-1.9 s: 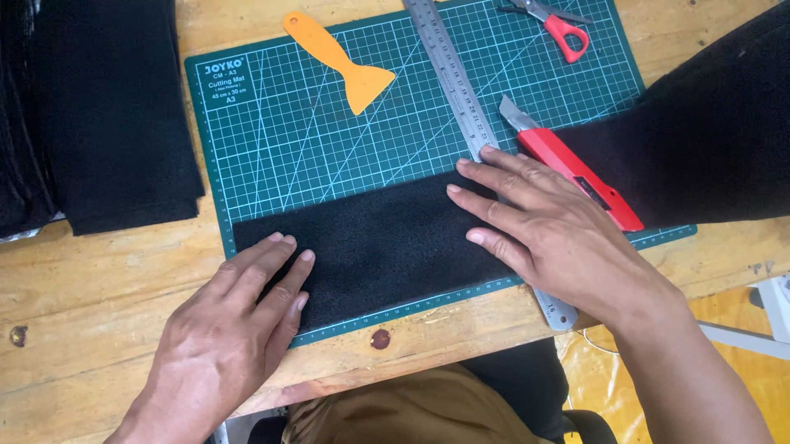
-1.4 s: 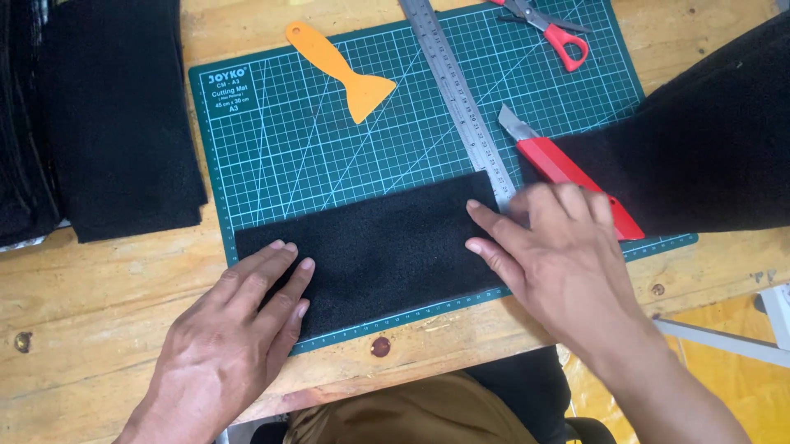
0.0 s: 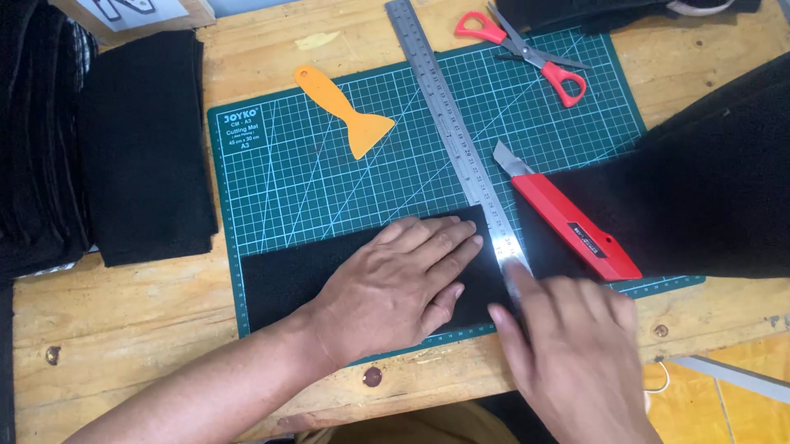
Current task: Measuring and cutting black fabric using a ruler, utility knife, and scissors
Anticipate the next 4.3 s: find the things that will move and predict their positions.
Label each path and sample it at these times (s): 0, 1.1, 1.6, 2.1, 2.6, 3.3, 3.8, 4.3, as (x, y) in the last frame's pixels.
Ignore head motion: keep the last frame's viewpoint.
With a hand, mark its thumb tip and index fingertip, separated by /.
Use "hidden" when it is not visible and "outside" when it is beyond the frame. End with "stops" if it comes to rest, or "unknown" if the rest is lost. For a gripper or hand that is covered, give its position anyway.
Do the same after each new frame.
steel ruler: (469, 170) (480, 145) (466, 148) (481, 162) (481, 162) (473, 159) (477, 173) (467, 191)
right hand: (492, 311)/(509, 264) (576, 301)/(587, 295) (538, 332)/(545, 299) (492, 363)/(492, 316) (510, 364)/(513, 319) (571, 339)/(605, 326) (547, 337)/(572, 280) (522, 370)/(524, 323)

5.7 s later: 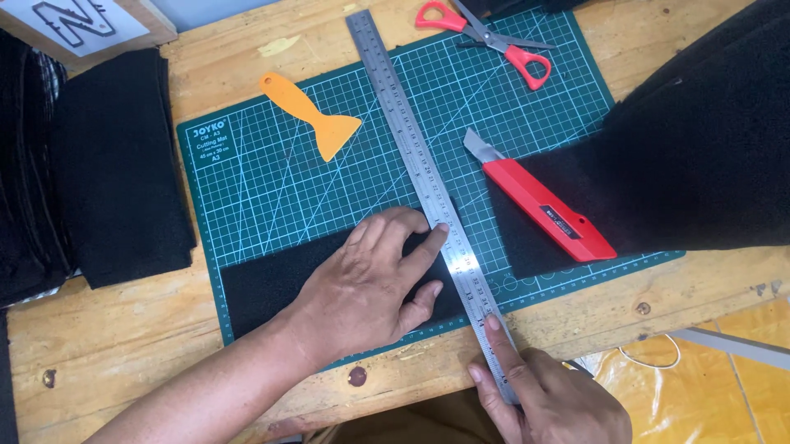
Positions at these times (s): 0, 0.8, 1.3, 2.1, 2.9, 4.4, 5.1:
left hand: (437, 288)/(442, 232) (440, 285)/(445, 233) (440, 285)/(445, 233) (441, 287)/(446, 235) (442, 285)/(447, 234) (486, 315)/(446, 239) (485, 313)/(451, 218)
right hand: (478, 363)/(497, 318) (467, 369)/(495, 320) (466, 380)/(496, 324) (462, 387)/(498, 326) (464, 380)/(495, 325) (470, 375)/(495, 323) (552, 262)/(574, 214)

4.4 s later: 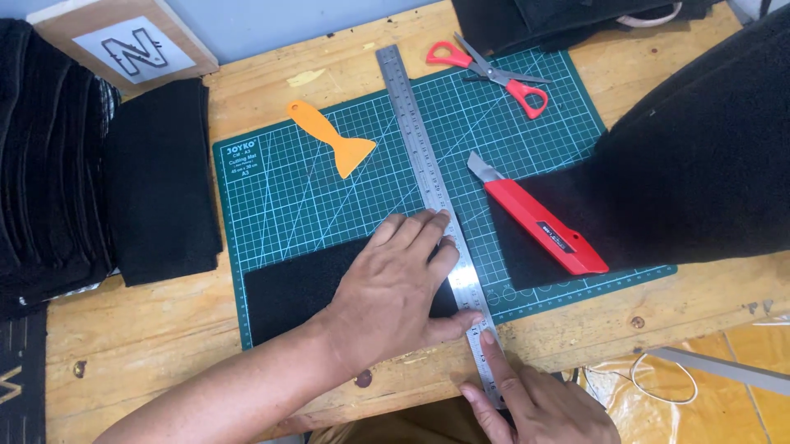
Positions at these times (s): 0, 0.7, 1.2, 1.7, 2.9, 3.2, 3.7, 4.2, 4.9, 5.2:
red utility knife: (538, 217) (538, 217) (525, 209) (510, 274) (487, 266) (484, 267) (485, 267) (485, 269) (490, 288) (498, 304)
left hand: (482, 320)/(446, 250) (481, 319)/(452, 231) stops
right hand: (467, 380)/(491, 330) (541, 271)/(560, 227) (523, 234)/(540, 191) (498, 317)/(514, 247) (485, 303)/(487, 246) (484, 306)/(486, 249) (474, 307)/(476, 246) (476, 311)/(478, 249) (484, 333)/(483, 273) (492, 350)/(487, 287)

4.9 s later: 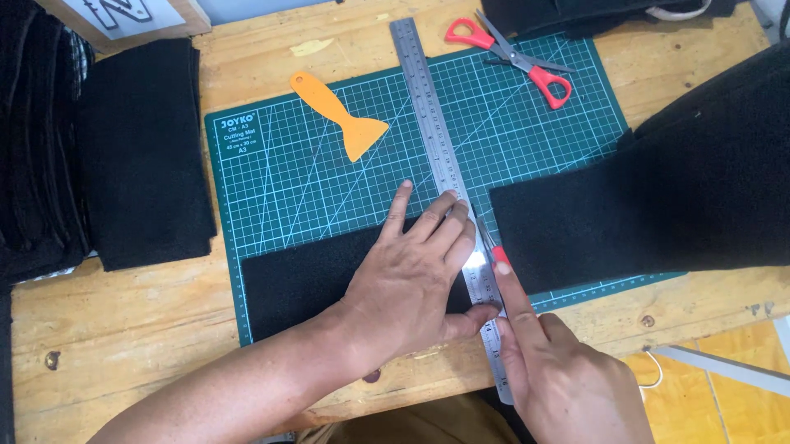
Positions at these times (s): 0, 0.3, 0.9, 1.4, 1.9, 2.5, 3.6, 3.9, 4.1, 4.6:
red utility knife: (510, 284) (516, 301) (528, 332) (538, 362) (529, 295) (505, 260) (525, 331) (540, 363) (548, 373) (509, 261)
right hand: (501, 330)/(504, 269) (508, 347)/(507, 283) (520, 378)/(523, 321) (535, 407)/(527, 357) (523, 354)/(540, 286) (495, 308)/(511, 243) (518, 379)/(520, 318) (539, 407)/(534, 357) (553, 424)/(554, 371) (501, 308)/(515, 244)

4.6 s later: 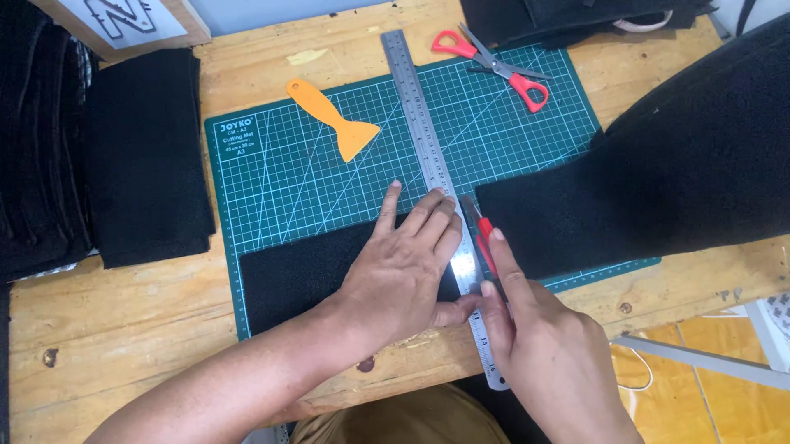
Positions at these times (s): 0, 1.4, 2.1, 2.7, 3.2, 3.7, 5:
steel ruler: (442, 196) (443, 194) (441, 192) (455, 183) (436, 171) stops
red utility knife: (492, 253) (551, 352) (546, 223) stops
rectangular black fabric piece: (352, 277) (354, 278) (344, 281) (333, 301) (295, 286) (274, 282) (275, 299)
left hand: (479, 309)/(461, 223) (484, 304)/(460, 218) (459, 279)/(418, 215) (385, 239)/(383, 223) (338, 226)/(324, 228) (313, 210)/(275, 220) (327, 236)/(326, 236)
right hand: (486, 297)/(497, 236) (543, 380)/(568, 316) (463, 322)/(471, 267) (489, 284)/(489, 251) (403, 247)/(405, 255) (382, 235)/(385, 241) (374, 247)/(385, 257)

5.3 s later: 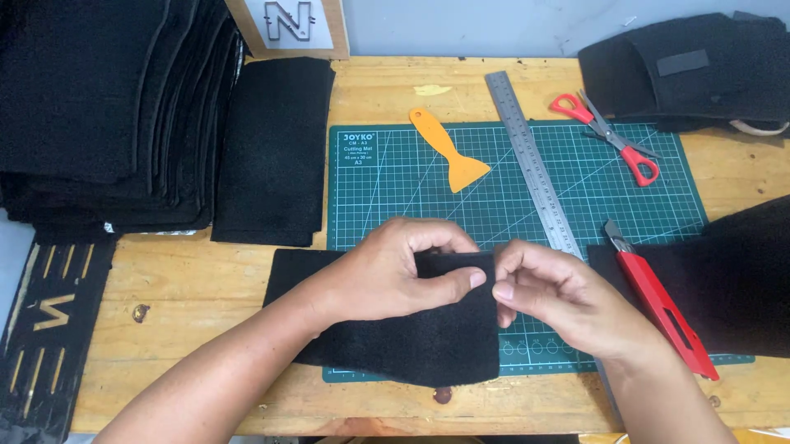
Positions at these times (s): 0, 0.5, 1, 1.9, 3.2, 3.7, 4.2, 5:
red-handled scissors: (612, 138) (612, 138) (604, 135) (646, 96) (502, 226) (566, 335) (540, 397) (509, 408)
rectangular black fabric piece: (389, 321) (378, 307) (371, 300) (369, 294) (386, 321) (380, 319) stops
left hand: (479, 279)/(473, 276) (468, 243)/(453, 254) (450, 228)/(445, 241) (448, 220)/(443, 235) (458, 247)/(488, 206) (451, 243)/(485, 195) stops
right hand: (496, 292)/(503, 300) (546, 221)/(549, 204) (625, 162)/(644, 162) (650, 127)/(629, 129) (495, 245)/(476, 242) (563, 364)/(535, 317) (544, 394)/(499, 398) outside/(493, 413)

